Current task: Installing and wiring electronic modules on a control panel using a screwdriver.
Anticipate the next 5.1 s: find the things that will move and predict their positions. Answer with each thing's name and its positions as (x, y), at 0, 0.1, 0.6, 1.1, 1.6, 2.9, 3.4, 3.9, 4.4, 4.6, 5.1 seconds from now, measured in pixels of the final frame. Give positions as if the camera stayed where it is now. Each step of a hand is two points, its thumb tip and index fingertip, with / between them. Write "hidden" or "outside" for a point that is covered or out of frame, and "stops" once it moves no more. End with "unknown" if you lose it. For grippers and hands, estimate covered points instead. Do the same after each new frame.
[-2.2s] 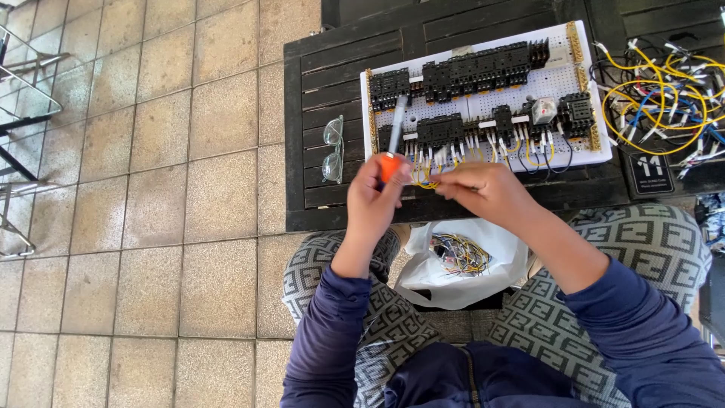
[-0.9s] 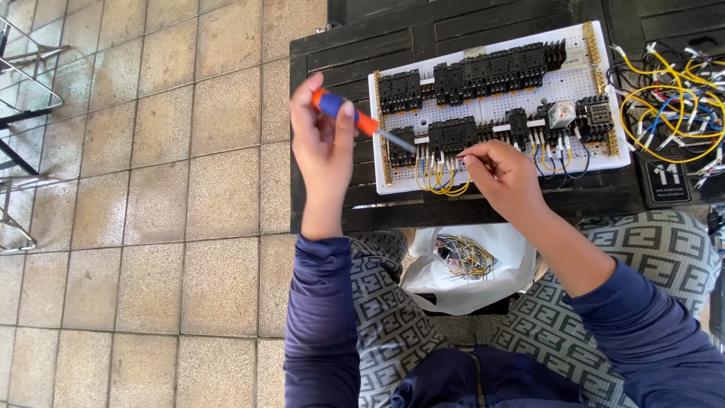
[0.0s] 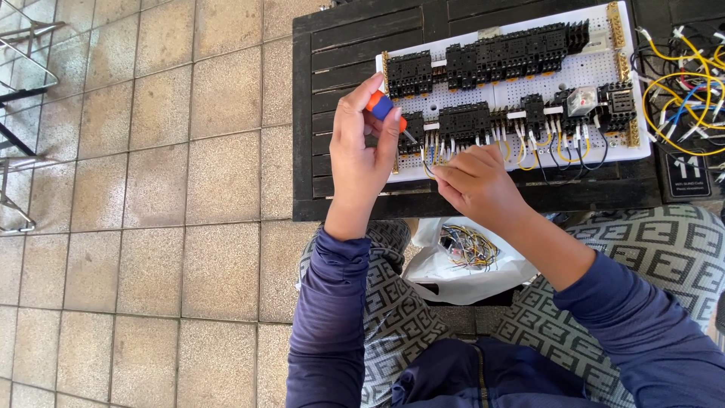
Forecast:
orange and blue screwdriver: (393, 118) (393, 118) (393, 119) (395, 119) (401, 118) (411, 116) (416, 118) (415, 116) stops
left hand: (394, 113)/(379, 82) (395, 113)/(378, 81) (395, 113)/(380, 81) (399, 115)/(384, 84) (404, 117)/(391, 85) (399, 108)/(406, 75) (401, 109)/(413, 78) (431, 111)/(423, 90) (430, 111)/(421, 88) (407, 111)/(406, 75) (393, 114)/(398, 74)

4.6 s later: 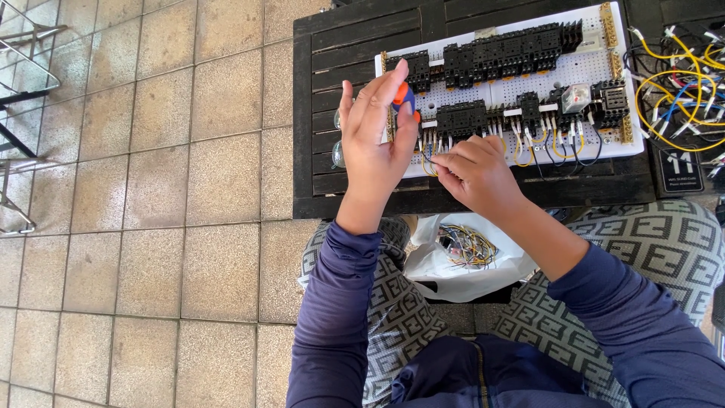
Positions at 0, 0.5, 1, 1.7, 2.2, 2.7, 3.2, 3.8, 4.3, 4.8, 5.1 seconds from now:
orange and blue screwdriver: (410, 109) (407, 111) (413, 112) (415, 115) (415, 114) (403, 112) (439, 113) (459, 112) stops
short black wire with white ends: (431, 162) (430, 162) (430, 162) (430, 161) (432, 161) (445, 158) (446, 157) hidden hidden hidden hidden
left hand: (404, 107)/(403, 72) (390, 110)/(395, 71) (405, 108)/(407, 70) (410, 105)/(414, 82) (405, 106)/(415, 73) (393, 111)/(373, 74) (443, 116)/(436, 80) (468, 118)/(471, 96) (483, 96)/(449, 103) (467, 111)/(467, 62) (467, 113)/(467, 68)
right hand: (437, 164)/(436, 165) (438, 163)/(435, 163) (439, 162)/(435, 163) (437, 161)/(434, 163) (447, 165)/(439, 160) (471, 146)/(480, 128) (459, 140)/(463, 129) (457, 152)/(462, 145) (455, 150)/(455, 151) (468, 158)/(469, 168) (463, 155)/(467, 166)

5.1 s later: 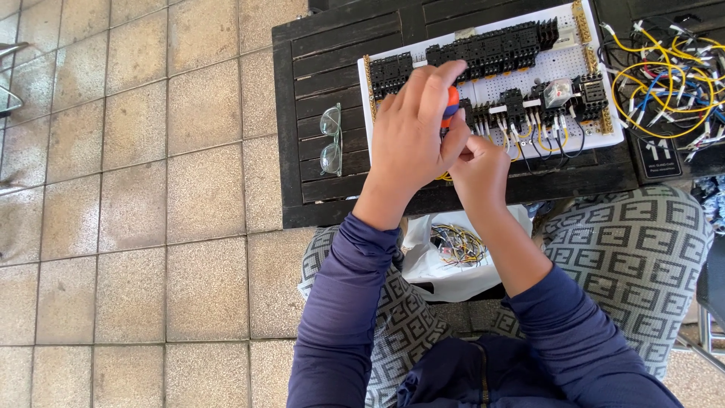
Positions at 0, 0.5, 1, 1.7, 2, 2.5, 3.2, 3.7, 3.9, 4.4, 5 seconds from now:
orange and blue screwdriver: (451, 107) (454, 112) (445, 110) (439, 119) (441, 116) (445, 119) (449, 113) (452, 109) stops
left hand: (459, 110)/(457, 65) (463, 103)/(473, 69) (467, 98)/(444, 88) (453, 103)/(449, 73) (464, 100)/(455, 58) (465, 105)/(469, 70) (447, 99)/(473, 64) (457, 96)/(473, 66) (466, 96)/(473, 75) (460, 92)/(476, 71) (460, 103)/(477, 80)
right hand: (453, 153)/(457, 164) (451, 151)/(467, 165) (452, 150)/(454, 159) (452, 152)/(457, 162) (452, 145)/(458, 159) (450, 144)/(453, 141) (450, 142)/(454, 142) (451, 145)/(451, 140) (450, 145)/(452, 143) (450, 144)/(451, 140) (449, 144)/(449, 135)

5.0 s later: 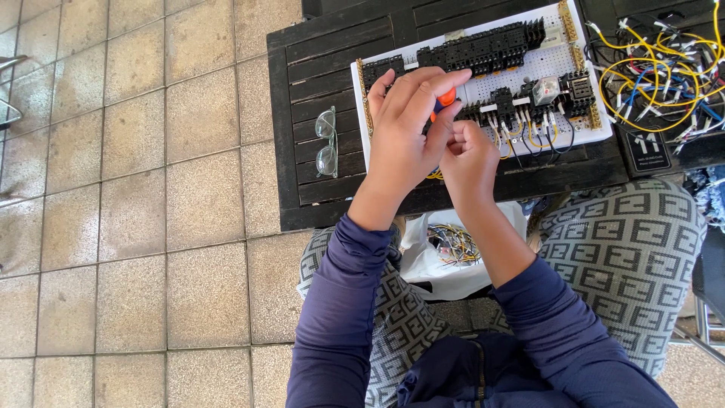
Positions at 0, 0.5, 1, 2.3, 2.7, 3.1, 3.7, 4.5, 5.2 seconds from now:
orange and blue screwdriver: (443, 105) (434, 106) (431, 93) (447, 111) stops
tangled pile of colored wires: (652, 79) (652, 79) (652, 79) (668, 75) (661, 75) (657, 75) (672, 74) (660, 74) (655, 72)
left hand: (449, 102)/(464, 79) (444, 104)/(451, 72) (421, 87)/(394, 48) (440, 113)/(433, 84) (438, 115)/(430, 84) (441, 118)/(433, 86) stops
right hand: (442, 143)/(441, 135) (458, 129)/(458, 121) (677, 58)/(671, 45) (689, 70)/(672, 60) (655, 86)/(656, 85) (643, 72)/(654, 74) (687, 78)/(675, 43) (669, 62)/(662, 59) (618, 71)/(618, 72)

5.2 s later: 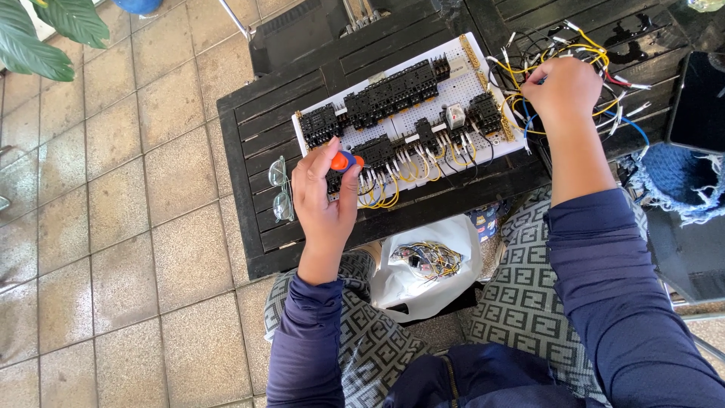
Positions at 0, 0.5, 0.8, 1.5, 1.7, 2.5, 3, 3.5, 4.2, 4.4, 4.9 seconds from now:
short yellow wire with white ends: (595, 44) (595, 44) (595, 44) (595, 44) (595, 44) (579, 52) (577, 50) (573, 32) (400, 186) (401, 189) (392, 184)
tangled pile of colored wires: (558, 83) (559, 83) (554, 92) (559, 91) (557, 93) (552, 94) (547, 99) stops
left hand: (352, 166)/(335, 145) (352, 168)/(335, 147) (351, 169)/(333, 148) (355, 169)/(339, 148) (355, 169)/(339, 148) (352, 170)/(335, 149) (337, 169)/(315, 144) (344, 165)/(330, 140) (384, 149)/(364, 147) (370, 142)/(363, 126) (363, 142)/(366, 114)
right hand: (528, 87)/(528, 88) (528, 84)/(530, 92) (548, 67)/(545, 62) (601, 52)/(590, 53) (573, 72)/(566, 68) (564, 65)/(576, 43) (584, 60)/(583, 62) (580, 40)/(587, 40) (411, 187)/(413, 190) (414, 188)/(418, 189) (402, 185)/(407, 189)

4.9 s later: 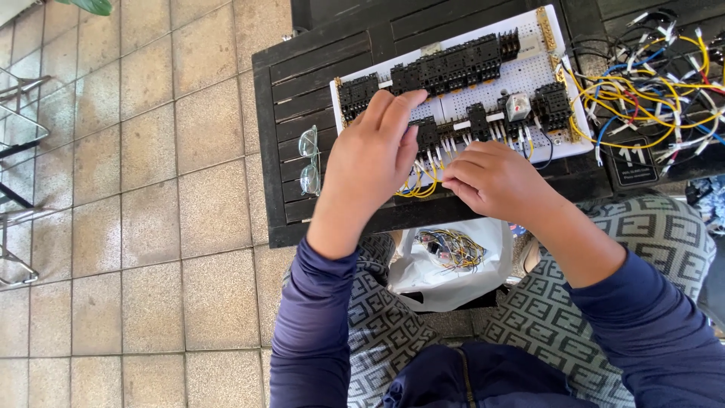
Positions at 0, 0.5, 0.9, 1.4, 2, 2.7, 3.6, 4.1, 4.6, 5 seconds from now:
short yellow wire with white ends: (436, 177) (439, 182) (436, 182) (432, 183) (408, 193) (406, 196) (407, 194) (406, 193) (411, 187) (411, 188)
left hand: (413, 126)/(422, 95) (426, 123)/(415, 114) (416, 129)/(401, 131) (426, 137)/(405, 108) (410, 130)/(387, 122) (418, 127)/(404, 111) (406, 128)/(400, 111) (402, 126)/(394, 112) (399, 129)/(392, 112) (398, 132)/(389, 106)
right hand: (444, 176)/(449, 181) (450, 178)/(452, 183) (446, 181)/(448, 183) (443, 181)/(442, 182) (414, 197)/(414, 194) (407, 190)/(408, 187) (413, 186)/(407, 186) (407, 184)/(408, 184) (418, 174)/(413, 177) (415, 176)/(413, 176)

